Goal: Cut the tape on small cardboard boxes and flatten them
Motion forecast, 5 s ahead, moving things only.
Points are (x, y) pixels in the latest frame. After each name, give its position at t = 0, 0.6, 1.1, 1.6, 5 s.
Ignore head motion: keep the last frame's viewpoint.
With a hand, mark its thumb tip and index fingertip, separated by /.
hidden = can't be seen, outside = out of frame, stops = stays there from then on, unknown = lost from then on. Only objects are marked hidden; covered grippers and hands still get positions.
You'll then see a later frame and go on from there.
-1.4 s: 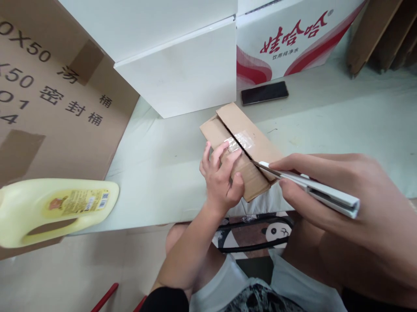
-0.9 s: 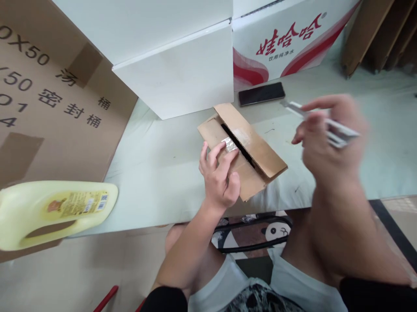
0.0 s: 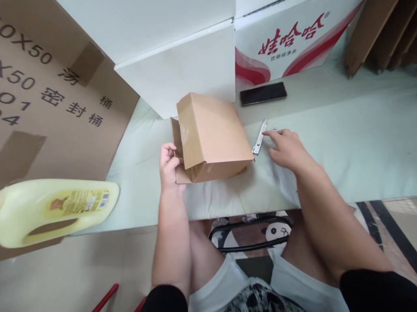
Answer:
small brown cardboard box: (213, 140) (210, 135) (216, 133) (227, 127) (238, 180)
left hand: (185, 158)/(175, 150) (173, 147)/(176, 146) (198, 158)/(182, 142) (191, 147)/(188, 152) (173, 146)/(189, 149)
right hand: (271, 150)/(262, 133) (247, 150)/(246, 122) (242, 153)/(247, 118) (242, 148)/(268, 108) (259, 135)/(253, 133)

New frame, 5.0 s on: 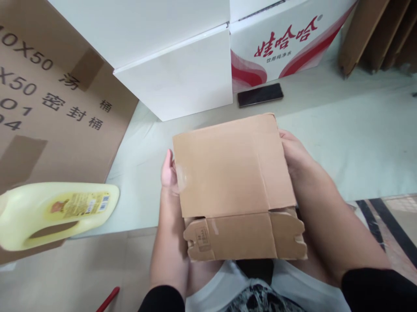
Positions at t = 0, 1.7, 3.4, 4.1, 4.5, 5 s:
small brown cardboard box: (236, 180) outside hidden hidden hidden hidden
small brown cardboard box: hidden (114, 78) hidden (192, 123) (212, 136) (211, 139)
left hand: (172, 148)/(188, 151) (200, 146)/(197, 149) unknown
right hand: (255, 136)/(250, 134) outside (249, 150)/(247, 145) (258, 144)/(251, 140) (264, 134)/(254, 125) (244, 146)/(245, 123)

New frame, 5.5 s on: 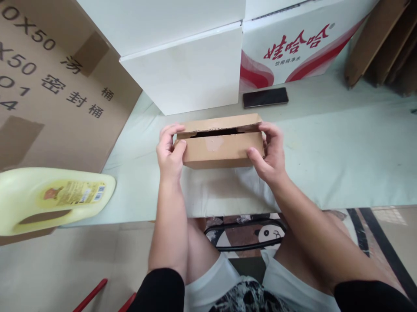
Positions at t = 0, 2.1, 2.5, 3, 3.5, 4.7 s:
silver utility knife: hidden hidden hidden (261, 139) (280, 126) (274, 140)
small brown cardboard box: (220, 141) (247, 133) (244, 136) (252, 132) stops
left hand: (184, 141)/(180, 128) (221, 147)/(221, 145) (208, 147)/(204, 128) (228, 160)/(237, 149) (229, 159)/(237, 148) (263, 177)/(254, 150)
right hand: (249, 150)/(255, 127) (276, 141)/(254, 120) (257, 146)/(250, 121) (257, 145)/(256, 139) (279, 126)/(285, 119) (271, 144)/(267, 145)

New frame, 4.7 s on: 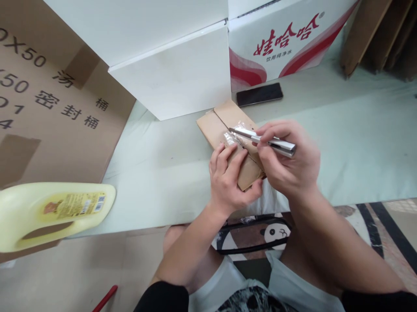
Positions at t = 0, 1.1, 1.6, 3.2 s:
silver utility knife: (266, 141) (258, 148) (260, 153) (293, 120)
left hand: (259, 179)/(248, 152) (258, 178)/(249, 151) (257, 179)/(248, 151) (261, 181)/(239, 150)
right hand: (264, 146)/(259, 147) (251, 149)/(251, 148) (250, 151)/(238, 151) (313, 118)/(296, 116)

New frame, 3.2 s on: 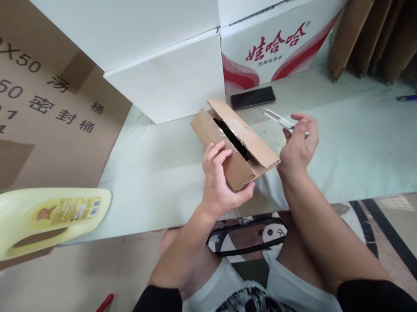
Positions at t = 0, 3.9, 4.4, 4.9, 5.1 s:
small brown cardboard box: (235, 145) (235, 179) (241, 166) (220, 134) (229, 137)
right hand: (301, 120)/(287, 118) (262, 142)/(259, 116) (283, 119)/(264, 115) (256, 143)/(247, 118) (243, 145)/(249, 130)

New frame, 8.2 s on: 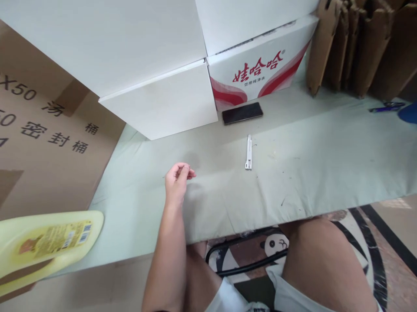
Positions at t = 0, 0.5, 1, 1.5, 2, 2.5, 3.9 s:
silver utility knife: (249, 153) (249, 153) (249, 153) (240, 159) (236, 157) (235, 155) (235, 149)
left hand: (189, 165)/(188, 169) (188, 165)/(188, 168) (180, 168)/(181, 171) (184, 168)/(183, 171) (190, 166)/(189, 170) stops

